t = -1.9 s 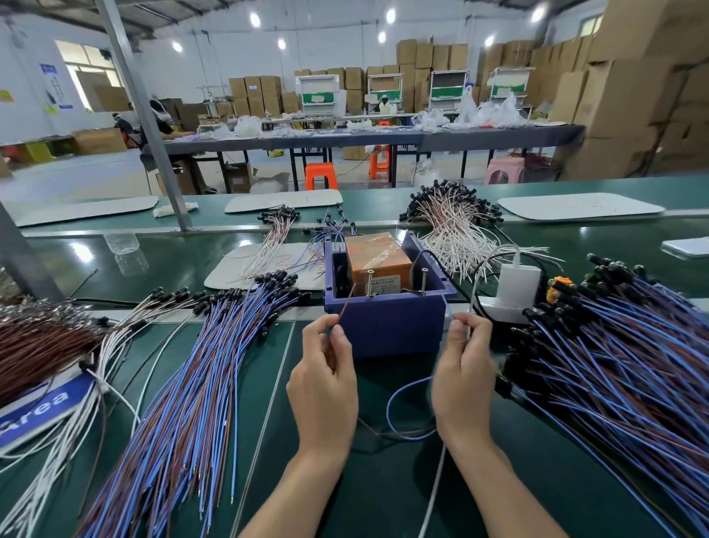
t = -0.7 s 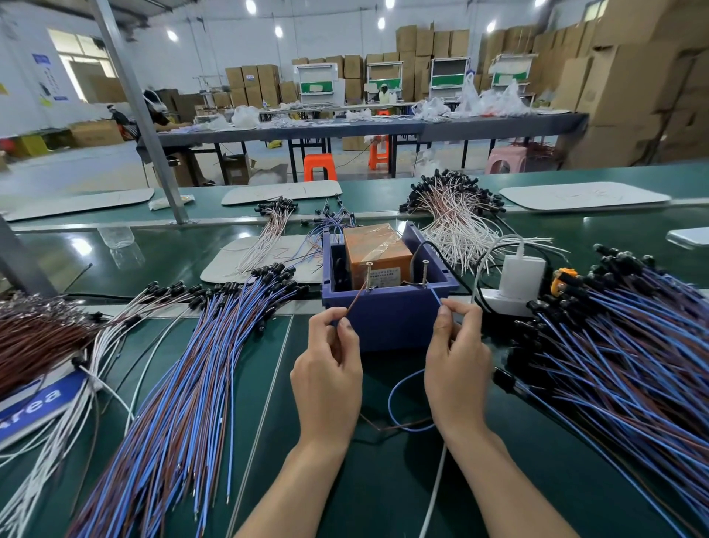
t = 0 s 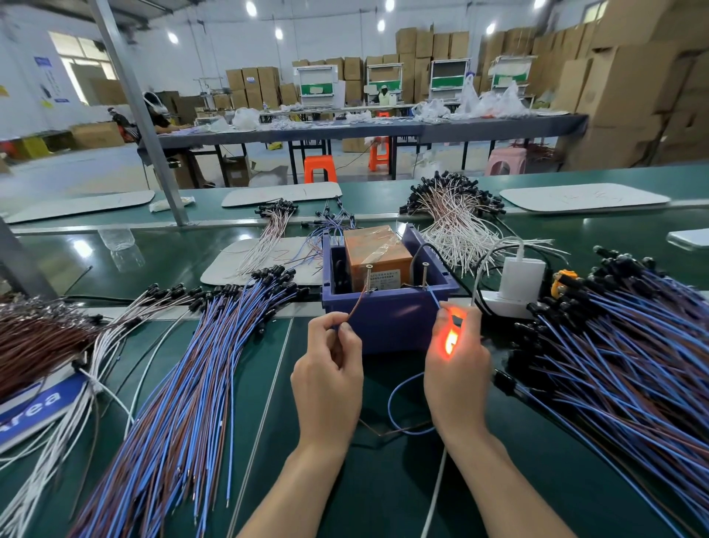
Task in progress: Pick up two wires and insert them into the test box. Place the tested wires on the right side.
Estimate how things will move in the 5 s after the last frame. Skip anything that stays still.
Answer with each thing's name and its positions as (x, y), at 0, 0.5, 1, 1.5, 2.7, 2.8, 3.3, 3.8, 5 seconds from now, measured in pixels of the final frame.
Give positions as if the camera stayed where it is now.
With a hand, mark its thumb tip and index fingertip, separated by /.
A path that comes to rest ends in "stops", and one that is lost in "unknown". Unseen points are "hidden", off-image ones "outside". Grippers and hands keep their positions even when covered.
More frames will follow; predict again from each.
blue and brown wire pair with indicator lamp: (399, 428) (399, 433) (467, 449) outside hidden hidden hidden hidden hidden
left hand: (347, 327)/(351, 327) (334, 330)/(339, 331) (444, 378)/(449, 371) outside (475, 390)/(442, 405) (390, 369)/(364, 386) (228, 309)/(216, 317) (236, 295)/(227, 300) (443, 363)/(431, 368)
right hand: (441, 313)/(439, 316) (459, 314)/(444, 309) (584, 304)/(558, 296) outside (544, 328)/(532, 303) (458, 331)/(445, 316) (348, 365)/(339, 362) (349, 362)/(342, 357) (605, 316)/(600, 306)

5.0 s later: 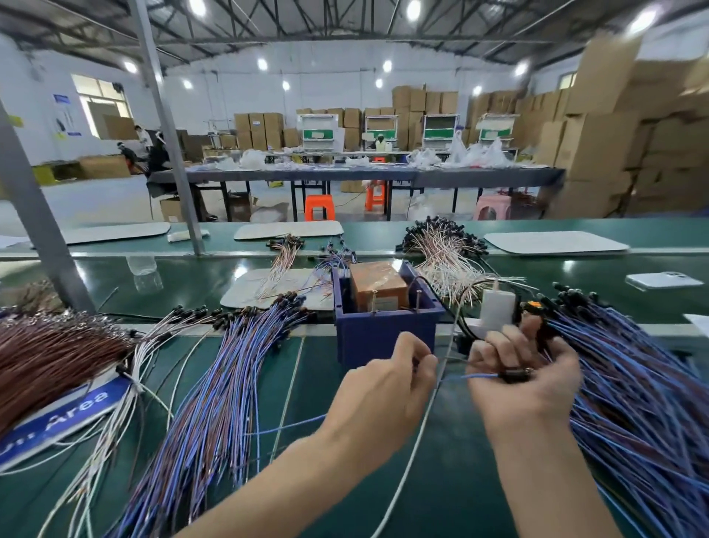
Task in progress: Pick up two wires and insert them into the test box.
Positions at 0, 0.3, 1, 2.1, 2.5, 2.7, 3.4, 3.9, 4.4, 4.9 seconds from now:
blue and brown wire pair with indicator lamp: (443, 378) (453, 398) (394, 467) (382, 470) (384, 431) stops
left hand: (432, 356)/(423, 362) (475, 391)/(459, 389) (374, 355)/(400, 324) (369, 367)/(370, 364) (343, 346)/(343, 344) (347, 344)/(345, 338) (347, 345)/(347, 341) (350, 347)/(349, 342) (349, 347)/(349, 343) (309, 345)/(313, 338)
right hand: (544, 326)/(536, 317) (621, 377)/(577, 352) (425, 321)/(399, 341) (391, 350)/(384, 364) (428, 337)/(426, 318) (425, 337)/(419, 324) (423, 337)/(419, 333) (422, 336)/(418, 331) (424, 335)/(419, 329) (443, 344)/(430, 333)

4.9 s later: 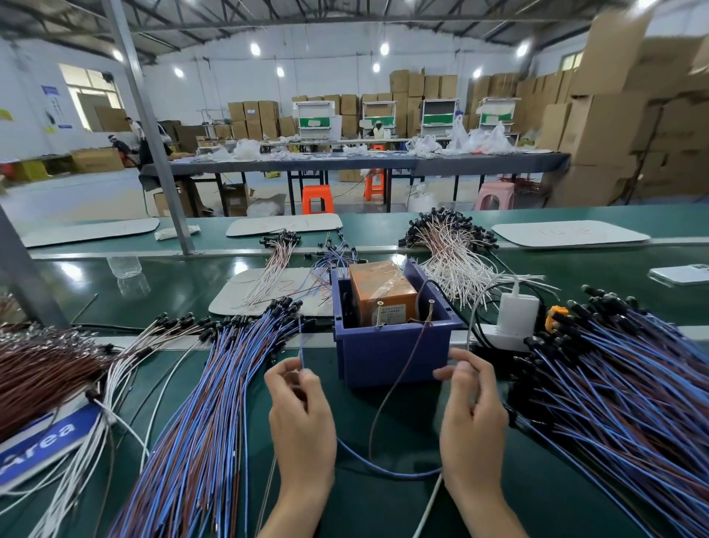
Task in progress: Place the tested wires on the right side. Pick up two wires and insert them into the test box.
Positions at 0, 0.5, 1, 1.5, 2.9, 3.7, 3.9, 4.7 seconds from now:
blue and brown wire pair with indicator lamp: (393, 474) (496, 403) (642, 289) outside hidden hidden hidden hidden
blue and brown wire pair with indicator lamp: hidden hidden hidden hidden hidden hidden (243, 381) (459, 409)
left hand: (304, 368)/(308, 361) (520, 390)/(531, 375) (577, 204)/(598, 221) (629, 274)/(645, 292) (237, 340)/(234, 343) (277, 328)/(271, 323) (259, 291)/(259, 292) (454, 412)/(449, 396)
right hand: (463, 364)/(447, 353) (541, 258)/(523, 237) (656, 254)/(640, 240) outside (360, 394)/(359, 392) (364, 388)/(361, 387) (364, 388)/(361, 388) (549, 322)/(547, 334)

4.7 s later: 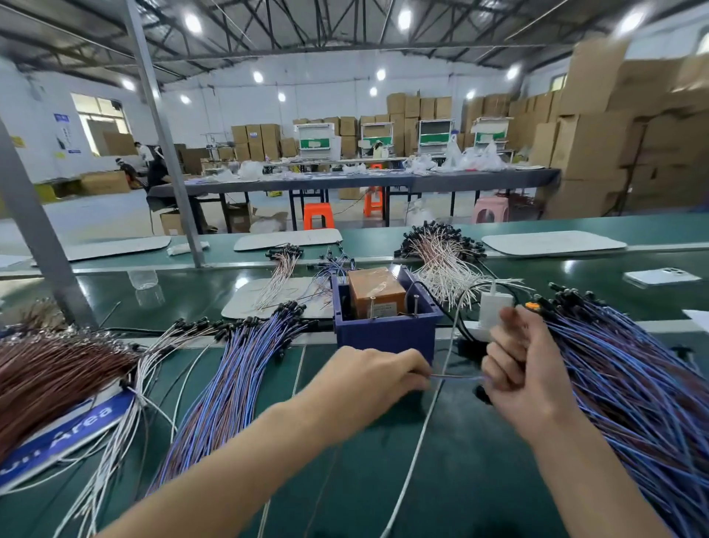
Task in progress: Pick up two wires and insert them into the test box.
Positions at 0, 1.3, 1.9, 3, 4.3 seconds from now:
blue and brown wire pair with indicator lamp: (434, 376) (386, 464) (396, 458) (396, 436) (393, 440)
left hand: (428, 375)/(426, 366) (371, 396)/(396, 385) (377, 368)/(376, 368) (349, 360)/(350, 358) (347, 356)/(340, 342)
right hand: (505, 306)/(501, 314) (405, 362)/(391, 357) (400, 356)/(387, 356) (429, 348)/(423, 337) (452, 344)/(434, 336)

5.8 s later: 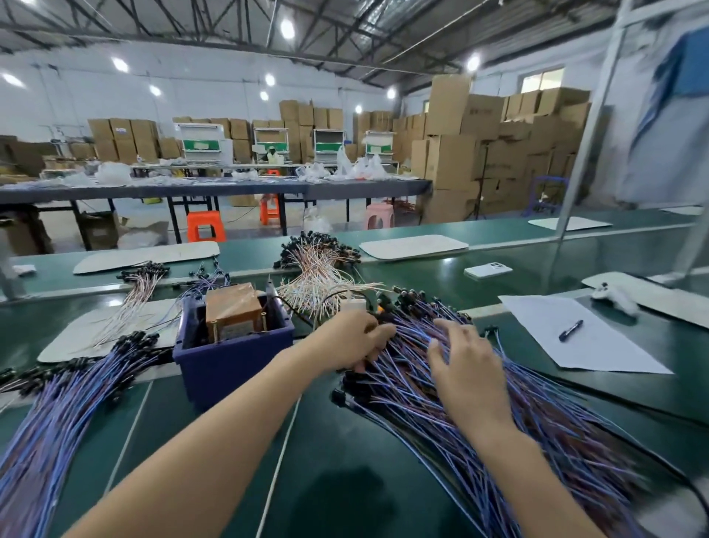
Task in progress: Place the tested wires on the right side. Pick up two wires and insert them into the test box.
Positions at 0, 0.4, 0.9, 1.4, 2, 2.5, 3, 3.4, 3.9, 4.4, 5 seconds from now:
blue and brown wire pair with indicator lamp: hidden hidden hidden hidden (60, 474) (163, 394) (243, 401) (241, 490) (238, 482) (233, 460) (236, 465)
left hand: (392, 326)/(376, 351) (221, 403)/(206, 426) outside (98, 382)/(96, 372) (50, 355)/(52, 364) (181, 372)/(169, 377) (139, 402)/(160, 384) (231, 422)/(253, 408) (236, 396)/(240, 392) (176, 393)/(183, 378) (189, 395)/(195, 380)
right hand: (432, 340)/(436, 321) (248, 388)/(234, 381) (193, 425)/(185, 428) (198, 422)/(186, 430) (203, 419)/(188, 427) (269, 321)/(240, 323) (338, 337)/(325, 340) (248, 355)/(213, 369) (238, 378)/(223, 382) (280, 360)/(274, 346) (278, 361)/(273, 353)

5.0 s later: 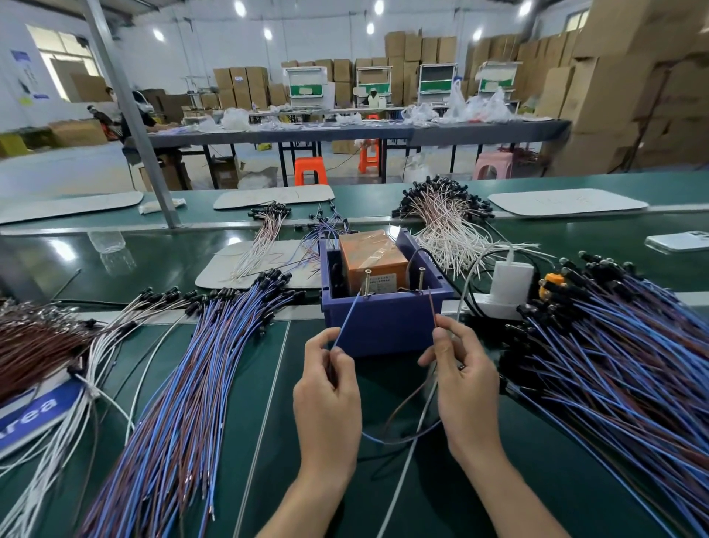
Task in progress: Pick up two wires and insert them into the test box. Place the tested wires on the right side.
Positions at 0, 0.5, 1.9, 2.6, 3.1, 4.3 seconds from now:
blue and brown wire pair with indicator lamp: (394, 440) (392, 442) (392, 442) (394, 443) (451, 412) hidden
left hand: (340, 350)/(350, 336) (343, 351)/(353, 338) (343, 352)/(353, 340) (331, 361)/(309, 325) (503, 407)/(493, 383) (595, 344)/(571, 368)
right hand: (441, 329)/(432, 318) (439, 329)/(429, 317) (434, 331)/(425, 316) (441, 346)/(440, 323) (588, 311)/(510, 275) outside

